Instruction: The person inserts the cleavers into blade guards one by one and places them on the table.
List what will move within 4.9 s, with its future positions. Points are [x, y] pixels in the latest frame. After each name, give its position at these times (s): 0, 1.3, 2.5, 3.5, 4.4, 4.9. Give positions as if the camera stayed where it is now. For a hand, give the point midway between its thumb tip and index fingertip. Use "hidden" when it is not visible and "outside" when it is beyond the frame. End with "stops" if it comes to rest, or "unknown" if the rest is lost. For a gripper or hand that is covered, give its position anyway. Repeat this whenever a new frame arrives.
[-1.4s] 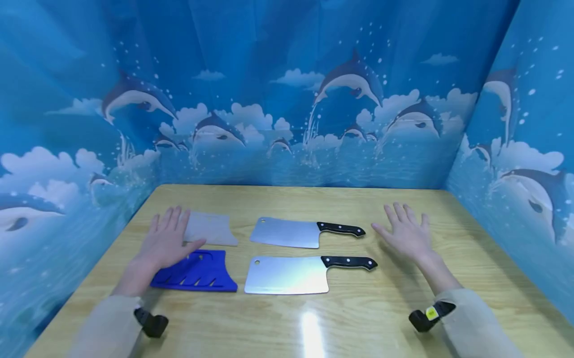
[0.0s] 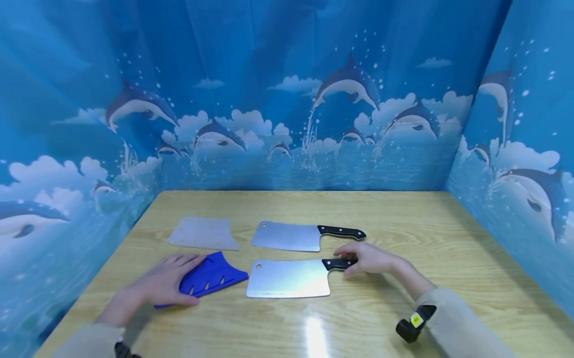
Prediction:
blue plastic blade guard: [197, 278] [214, 271] [243, 262] [252, 262] [253, 265] [256, 270]
steel cleaver with black handle: [305, 276] [325, 275] [330, 243] [335, 243] [338, 267] [343, 273]
left hand: [202, 280] [218, 266] [247, 262] [255, 260] [254, 263] [256, 270]
right hand: [338, 266] [358, 269] [362, 243] [362, 240] [365, 257] [368, 259]

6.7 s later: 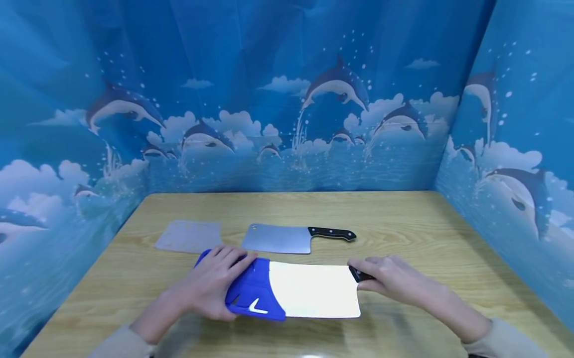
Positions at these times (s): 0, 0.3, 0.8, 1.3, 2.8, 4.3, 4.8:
blue plastic blade guard: [237, 284] [241, 282] [239, 282] [266, 276] [236, 280] [241, 288] [241, 288]
steel cleaver with black handle: [327, 287] [322, 287] [320, 288] [295, 277] [262, 278] stops
left hand: [249, 285] [252, 284] [252, 284] [276, 276] [251, 283] [197, 236] [203, 239]
right hand: [350, 275] [346, 273] [343, 275] [319, 268] [305, 275] [335, 228] [331, 234]

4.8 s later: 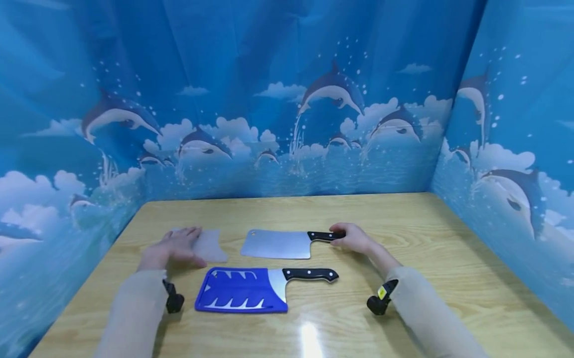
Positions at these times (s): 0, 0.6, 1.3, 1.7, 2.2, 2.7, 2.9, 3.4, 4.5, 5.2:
translucent white blade guard: [193, 247] [191, 251] [180, 250] [196, 252] [226, 267] [239, 268] [241, 269] [241, 269] [240, 268] [241, 276]
steel cleaver with black handle: [291, 244] [291, 244] [292, 244] [292, 244] [302, 247] [319, 242] [323, 240] [325, 243] [323, 255] [328, 277]
left hand: [202, 246] [198, 247] [182, 246] [200, 248] [229, 261] [242, 265] [244, 267] [245, 266] [244, 265] [245, 273]
right hand: [330, 237] [328, 236] [324, 236] [318, 237] [329, 244] [342, 240] [347, 239] [350, 239] [348, 247] [350, 259]

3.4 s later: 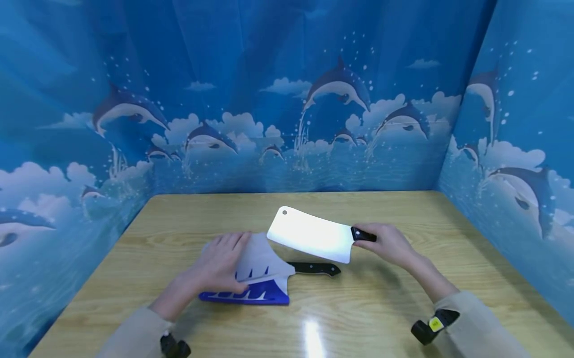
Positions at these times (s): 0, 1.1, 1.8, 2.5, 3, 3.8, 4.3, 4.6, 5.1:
translucent white blade guard: [244, 261] [243, 259] [243, 267] [248, 280] [240, 283] [245, 270] [263, 275] [265, 276] [269, 272]
steel cleaver with black handle: [327, 238] [326, 250] [330, 271] [335, 283] [331, 291] [303, 275] [290, 274] stops
left hand: [248, 260] [247, 258] [248, 266] [252, 283] [254, 286] [260, 272] [280, 275] [275, 277] [254, 269]
right hand: [354, 235] [350, 243] [352, 255] [355, 267] [355, 276] [328, 267] [311, 264] stops

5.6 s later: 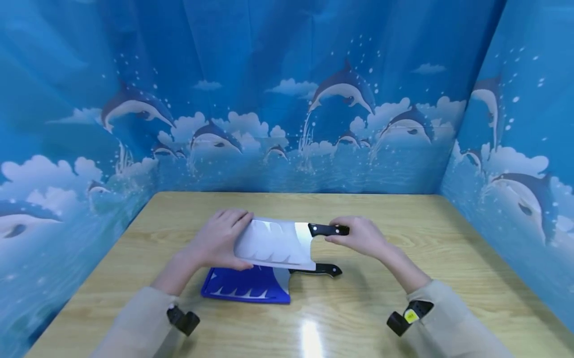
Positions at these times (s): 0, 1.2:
steel cleaver with black handle: [291, 242] [281, 234]

